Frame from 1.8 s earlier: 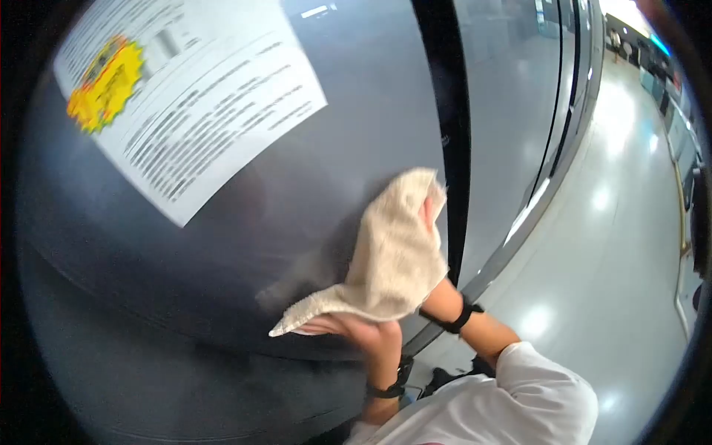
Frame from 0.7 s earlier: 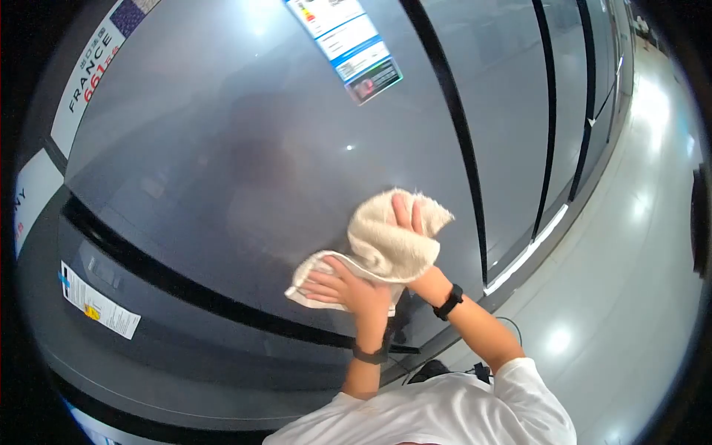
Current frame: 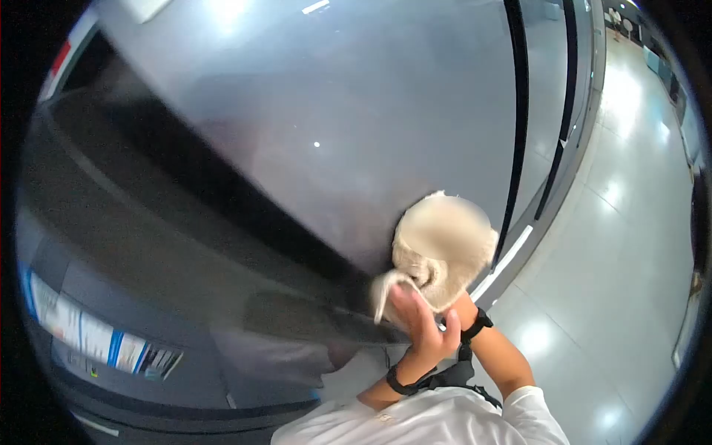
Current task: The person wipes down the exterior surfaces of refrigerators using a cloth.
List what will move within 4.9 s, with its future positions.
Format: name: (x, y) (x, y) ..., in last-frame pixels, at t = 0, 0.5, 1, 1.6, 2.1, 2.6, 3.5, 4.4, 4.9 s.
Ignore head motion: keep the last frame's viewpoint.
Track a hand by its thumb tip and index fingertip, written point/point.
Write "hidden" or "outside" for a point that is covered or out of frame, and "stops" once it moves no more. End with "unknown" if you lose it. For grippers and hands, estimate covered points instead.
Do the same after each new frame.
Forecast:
beige cleaning cloth: (434, 254) (492, 169) (542, 95) (570, 68) (589, 52) (586, 47) (572, 16) (572, 45) (575, 66)
left hand: (449, 309)/(405, 292) (492, 201)/(460, 176) (544, 96)/(530, 69) (571, 75)/(564, 58) (588, 51)/(588, 46) (578, 44)/(580, 44) (573, 19)/(567, 12) (572, 45)/(558, 34) (578, 58)/(564, 46)
right hand: (418, 249)/(429, 216) (483, 159)/(476, 139) (534, 109)/(528, 90) (567, 68)/(562, 57) (581, 49)/(581, 42) (587, 48)/(585, 40) (582, 24)/(577, 18) (582, 38)/(581, 38) (579, 46)/(578, 48)

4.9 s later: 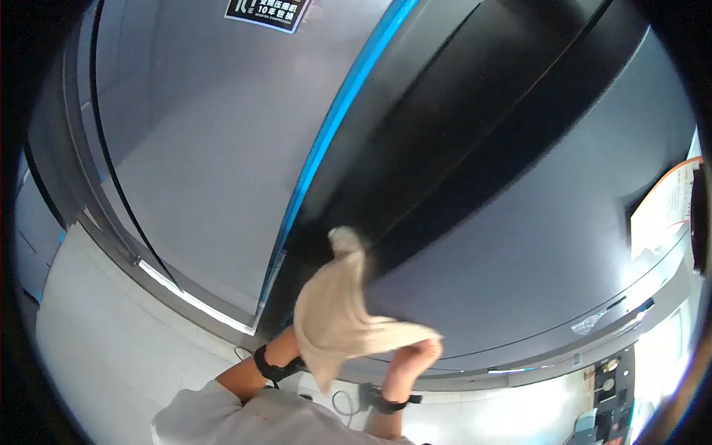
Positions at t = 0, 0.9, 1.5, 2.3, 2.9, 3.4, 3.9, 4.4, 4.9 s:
beige cleaning cloth: (337, 317) (407, 335) (515, 342) (554, 331) (556, 334) (554, 334) (584, 321) (593, 323) (595, 322)
left hand: (368, 326)/(371, 288) (388, 332)/(392, 312) (506, 342)/(515, 322) (541, 332)/(561, 312) (547, 335)/(570, 316) (548, 338)/(568, 318) (576, 330)/(595, 313) (593, 315)/(608, 299) (582, 322)/(593, 311)
right hand: (423, 333)/(415, 330) (454, 336)/(470, 325) (532, 343)/(538, 335) (557, 341)/(567, 330) (557, 339)/(566, 328) (550, 344)/(559, 333) (575, 334)/(585, 326) (585, 337)/(591, 330) (594, 337)/(600, 328)

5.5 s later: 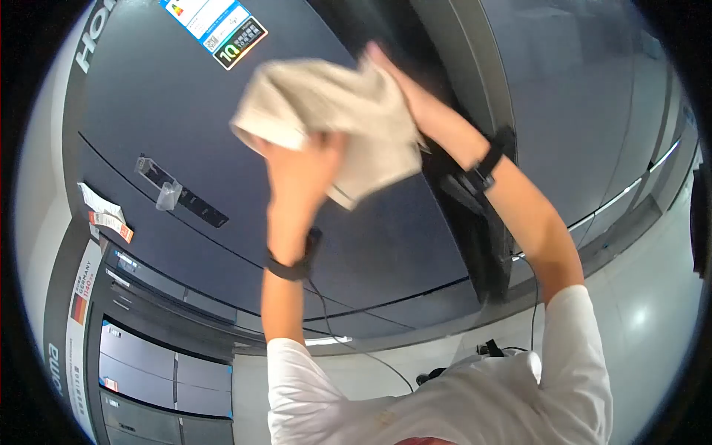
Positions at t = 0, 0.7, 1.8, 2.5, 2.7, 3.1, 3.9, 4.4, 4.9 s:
beige cleaning cloth: (339, 120) (193, 56) (256, 279) (228, 303) (228, 294) (278, 313) (278, 300) (280, 296) (322, 288)
left hand: (328, 133)/(319, 125) (169, 63)/(159, 47) (251, 276)/(239, 261) (223, 305)/(212, 300) (231, 291)/(223, 287) (278, 315)/(271, 312) (294, 313)/(282, 303) (296, 297)/(283, 285) (325, 301)/(310, 290)
right hand: (374, 53)/(345, 89) (172, 11)/outside (274, 276)/(260, 264) (254, 304)/(250, 294) (233, 307)/(223, 299) (292, 313)/(282, 304) (263, 301)/(268, 288) (305, 295)/(316, 270) (351, 280)/(355, 269)

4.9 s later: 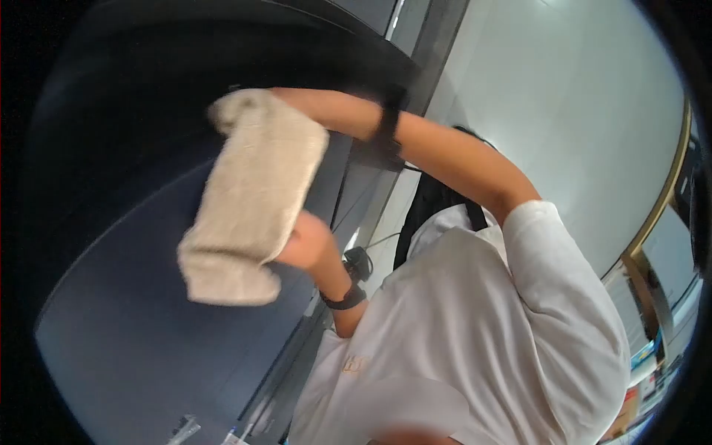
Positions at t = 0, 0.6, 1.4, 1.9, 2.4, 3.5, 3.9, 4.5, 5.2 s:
beige cleaning cloth: (254, 195) (293, 180) (357, 155) hidden hidden hidden hidden hidden hidden
left hand: (282, 202)/(239, 225) (330, 176)/(284, 173) unknown
right hand: (268, 126)/(256, 111) (267, 130)/(263, 130) (320, 140)/(301, 77) unknown

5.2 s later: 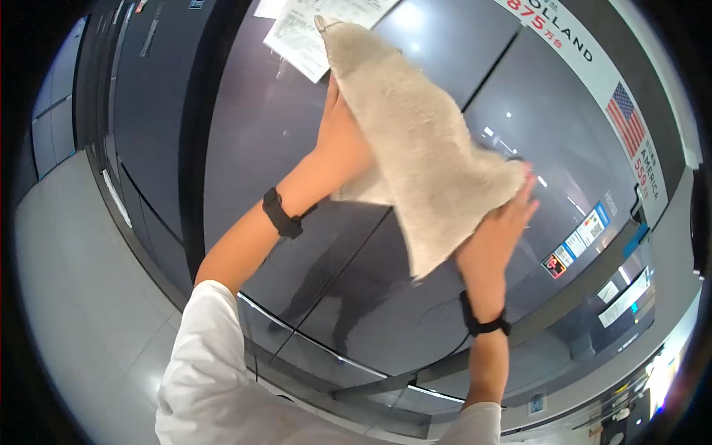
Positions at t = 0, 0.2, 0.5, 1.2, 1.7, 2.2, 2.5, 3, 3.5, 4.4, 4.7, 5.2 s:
beige cleaning cloth: (417, 156) (312, 193) (300, 87) (310, 38) (275, 42) (228, 147) (225, 173) (221, 180) (206, 182) (228, 187) (184, 210) (225, 210)
left hand: (404, 125)/(392, 80) (330, 160)/(326, 125) (294, 32)/(288, 5) (312, 35)/(313, 1) (273, 23)/(274, 7) (218, 130)/(220, 111) (222, 151)/(226, 139) (235, 154)/(236, 139) (215, 180)/(218, 167) (219, 219)/(232, 203) (185, 230)/(199, 216) (200, 239)/(215, 224)
right hand: (457, 204)/(504, 170) (364, 238)/(390, 206) (352, 123)/(381, 93) (336, 67)/(351, 32) (360, 56)/(372, 18) (283, 174)/(289, 130) (256, 209)/(274, 180) (239, 208)/(268, 189) (230, 193)/(232, 183) (230, 184)/(241, 180) (223, 219)/(233, 207) (248, 202)/(274, 204)

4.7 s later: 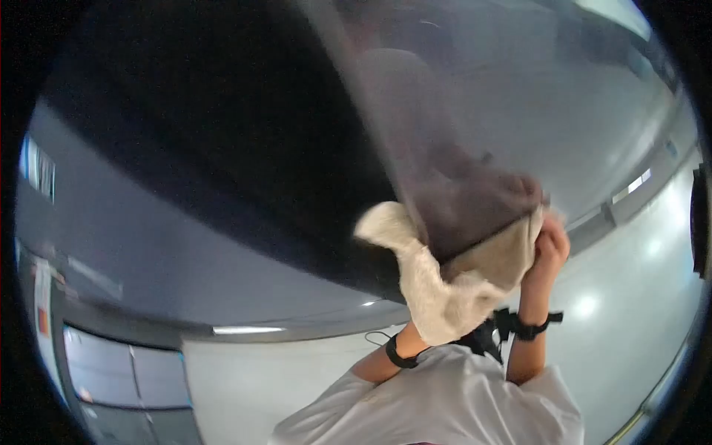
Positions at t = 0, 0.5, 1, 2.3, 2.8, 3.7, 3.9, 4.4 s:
beige cleaning cloth: (456, 284) (514, 224) (602, 189) (655, 133) (653, 156) (674, 127) (667, 147) (667, 145)
left hand: (475, 294)/(463, 263) (494, 278)/(479, 246) (590, 224)/(584, 189) (653, 162)/(649, 141) (647, 175)/(641, 152) (670, 125)/(666, 107) (666, 138)/(663, 121) (666, 139)/(660, 124)
right hand: (537, 235)/(537, 212) (554, 189)/(587, 165) (617, 177)/(621, 163) (660, 130)/(656, 117) (667, 157)/(657, 143) (679, 129)/(679, 117) (666, 147)/(667, 133) (665, 139)/(667, 127)

